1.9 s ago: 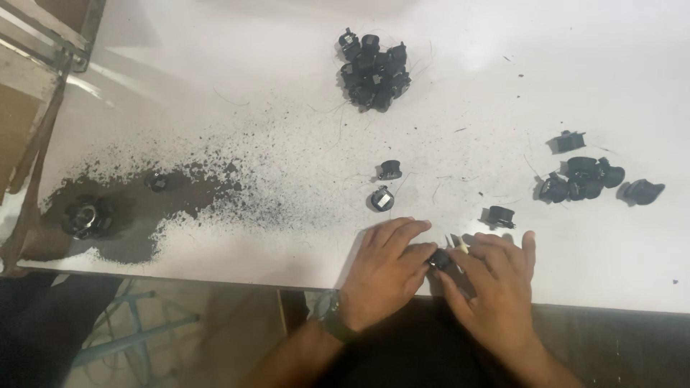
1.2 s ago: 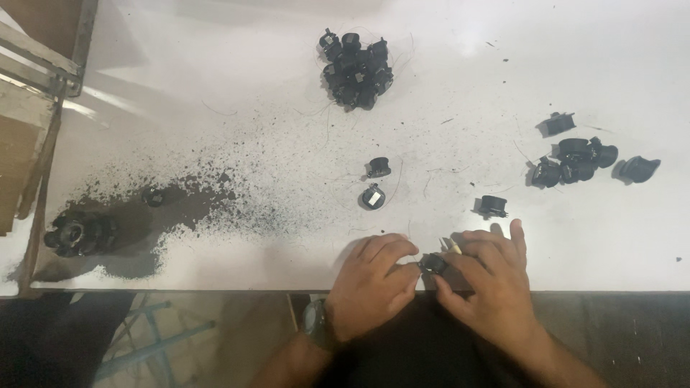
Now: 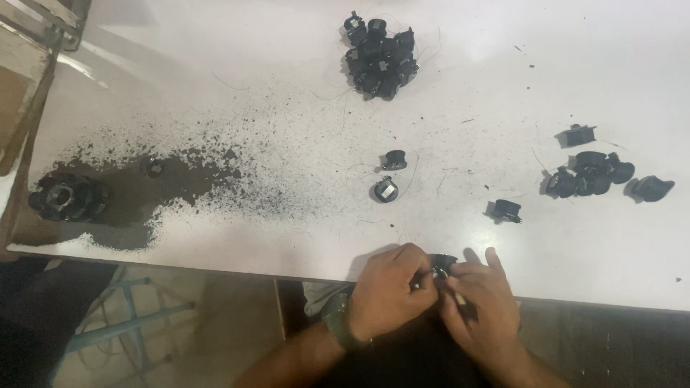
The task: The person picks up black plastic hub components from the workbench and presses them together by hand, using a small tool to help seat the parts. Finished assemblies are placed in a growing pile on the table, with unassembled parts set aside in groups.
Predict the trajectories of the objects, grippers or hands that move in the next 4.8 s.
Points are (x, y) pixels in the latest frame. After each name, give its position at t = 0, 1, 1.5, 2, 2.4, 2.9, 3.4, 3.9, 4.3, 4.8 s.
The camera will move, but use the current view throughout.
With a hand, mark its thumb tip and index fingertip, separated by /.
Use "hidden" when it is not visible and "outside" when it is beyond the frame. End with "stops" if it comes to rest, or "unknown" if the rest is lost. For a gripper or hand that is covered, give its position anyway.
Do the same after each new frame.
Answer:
small snips with cream handle: (453, 291) (466, 258) (445, 237) (449, 248) (454, 249) (448, 285) (448, 290) (439, 280) (440, 276) (446, 239)
small black bobbin: (441, 264) (529, 188) stops
small black bobbin: (386, 191) (382, 210) (420, 251) (435, 257) stops
left hand: (429, 276)/(420, 272) (388, 219)/(375, 202) (436, 264)/(409, 242) (417, 278)/(427, 248) (418, 272)/(419, 258) (422, 273)/(420, 262) (427, 274)/(425, 266) (419, 269)/(413, 271) (416, 270)/(413, 265) (413, 256)/(412, 248)
right hand: (446, 289)/(454, 279) (468, 276)/(463, 264) (433, 279)/(438, 243) (432, 274)/(448, 256) (435, 273)/(451, 256) (442, 285)/(448, 271) (439, 287)/(444, 275) (438, 288)/(441, 284) (441, 282)/(437, 272) (430, 273)/(440, 246)

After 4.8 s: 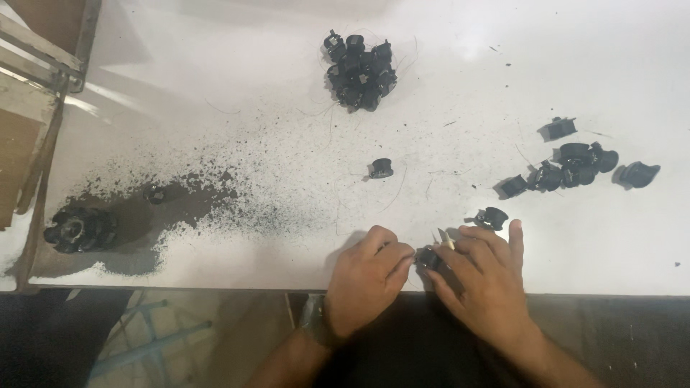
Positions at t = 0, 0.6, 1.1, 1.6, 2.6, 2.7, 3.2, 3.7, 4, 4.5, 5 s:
small snips with cream handle: (445, 240) (445, 243) (450, 241) (456, 289) (480, 241) (468, 241) (456, 241) (453, 284) (452, 288) (449, 290) (444, 284)
small black bobbin: (427, 258) (431, 262) (423, 261) (416, 266) (463, 183) stops
small black bobbin: (381, 168) (381, 168) (381, 168) (381, 168) (393, 174) (404, 207) (434, 258) (431, 258) stops
left hand: (411, 260)/(410, 252) (419, 282)/(422, 266) (415, 267)/(411, 265) (429, 274)/(421, 269) (386, 186)/(398, 163) (393, 211)/(410, 193) (420, 278)/(422, 263) (421, 275)/(417, 270) (420, 281)/(418, 277) (417, 273)/(415, 269) (417, 272)/(419, 267)
right hand: (432, 275)/(439, 248) (433, 277)/(440, 250) (442, 276)/(445, 253) (450, 288)/(454, 276) (481, 255)/(476, 242) (464, 268)/(463, 248) (444, 275)/(451, 253) (447, 287)/(448, 275) (444, 286)/(446, 275) stops

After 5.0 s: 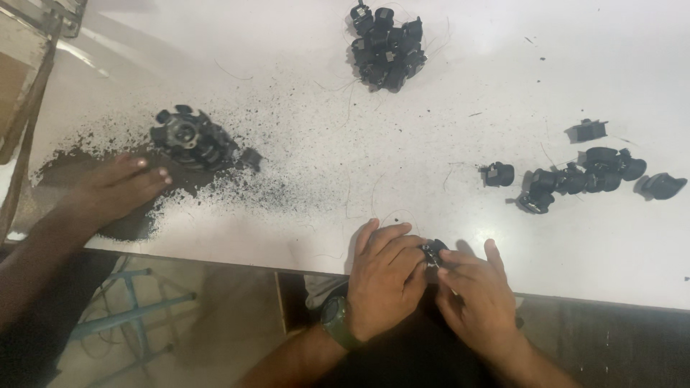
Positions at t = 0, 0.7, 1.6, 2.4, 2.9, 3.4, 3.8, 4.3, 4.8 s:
small snips with cream handle: (444, 278) (451, 233) (452, 239) (456, 288) (518, 238) (452, 230) (467, 234) (453, 283) (452, 284)
small black bobbin: (433, 252) (434, 249) (435, 254) (442, 257) (508, 193) stops
small black bobbin: (250, 158) (250, 158) (250, 158) (250, 158) (324, 154) (426, 245) (439, 252) stops
left hand: (419, 263)/(421, 258) (412, 250)/(415, 237) (419, 254)/(417, 250) (426, 269)/(420, 266) (321, 158)/(329, 119) (407, 256)/(421, 239) (425, 271)/(427, 258) (425, 268)/(424, 258) (431, 268)/(429, 258)
right hand: (443, 279)/(444, 272) (438, 267)/(444, 240) (436, 273)/(445, 245) (448, 285)/(452, 273) (515, 243)/(526, 233) (437, 269)/(445, 236) (447, 271)/(460, 245) (445, 279)/(451, 268) (443, 280)/(449, 268)

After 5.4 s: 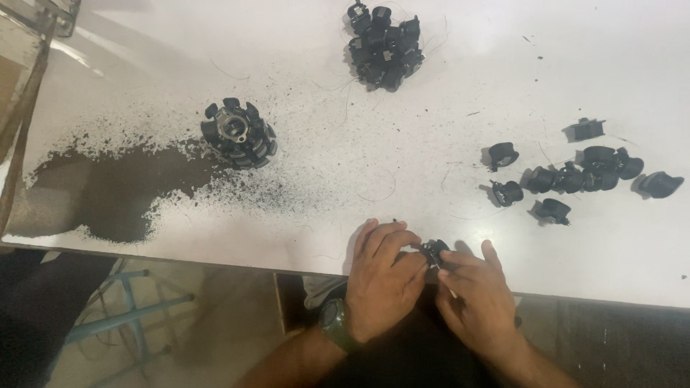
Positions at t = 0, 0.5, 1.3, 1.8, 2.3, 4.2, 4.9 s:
small snips with cream handle: (444, 277) (468, 236) (444, 238) (455, 241) (451, 286) outside (333, 310)
left hand: (421, 267)/(419, 264) (419, 257)/(418, 228) (419, 269)/(420, 257) (414, 263)/(407, 259) (426, 267)/(419, 263) (282, 222)/(277, 215) (196, 129)/(195, 106)
right hand: (442, 279)/(445, 275) (453, 266)/(456, 248) (431, 275)/(439, 251) (442, 277)/(450, 256) (444, 281)/(451, 272) (671, 137)/(678, 125) (333, 310)/(336, 306)

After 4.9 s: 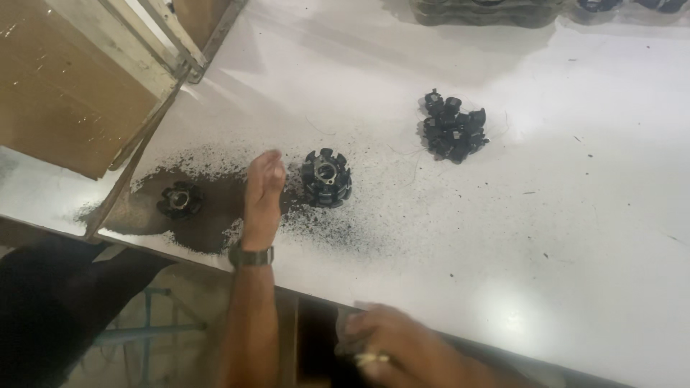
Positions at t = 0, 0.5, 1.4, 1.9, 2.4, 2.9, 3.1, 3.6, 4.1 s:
small snips with cream handle: (372, 358) (543, 297) (520, 333) (492, 342) (493, 337) (500, 341) (500, 338) (499, 334) (500, 326)
round black stator hub: (326, 172) (352, 212) (489, 314) (470, 307) (471, 306) (473, 307) (473, 306) (475, 305) (470, 310)
left hand: (281, 168)/(278, 150) (375, 214)/(335, 171) (486, 351)/(490, 315) (462, 315)/(458, 303) (469, 324)/(466, 313) (466, 315)/(462, 308) (466, 316)/(462, 309) (468, 316)/(467, 306) (459, 301)/(460, 287)
right hand: (373, 357)/(375, 354) (540, 308)/(542, 312) (513, 339)/(533, 323) (478, 336)/(491, 323) (482, 332)/(492, 320) (487, 335)/(497, 320) (487, 334)/(496, 319) (489, 328)/(495, 319) (487, 318)/(498, 309)

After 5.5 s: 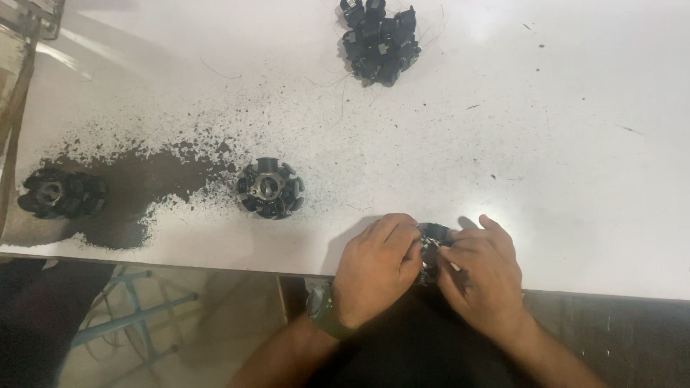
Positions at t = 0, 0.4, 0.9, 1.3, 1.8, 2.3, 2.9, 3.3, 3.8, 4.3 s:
small snips with cream handle: (451, 263) (449, 263) (455, 261) (499, 252) (600, 190) (466, 260) (447, 270) (447, 267) (450, 268) (458, 259)
round black stator hub: (427, 252) (427, 249) (431, 248) (470, 237) (579, 181) (585, 186) stops
round black stator hub: (268, 186) (268, 186) (268, 186) (268, 186) (379, 224) (416, 247) (416, 250) (416, 249) (419, 247) (420, 253)
left hand: (415, 244)/(413, 236) (416, 249)/(413, 242) (421, 251)/(416, 243) (370, 227)/(348, 208) (389, 250)/(386, 173) (423, 251)/(415, 238) (417, 251)/(414, 241) (420, 254)/(414, 247) (419, 250)/(416, 242) (419, 243)/(415, 221)
right hand: (439, 260)/(446, 250) (439, 261)/(445, 252) (446, 254)/(452, 251) (484, 238)/(490, 234) (594, 200)/(603, 201) (464, 262)/(474, 252) (437, 265)/(443, 249) (438, 265)/(442, 247) (440, 263)/(442, 250) (446, 252)/(452, 242)

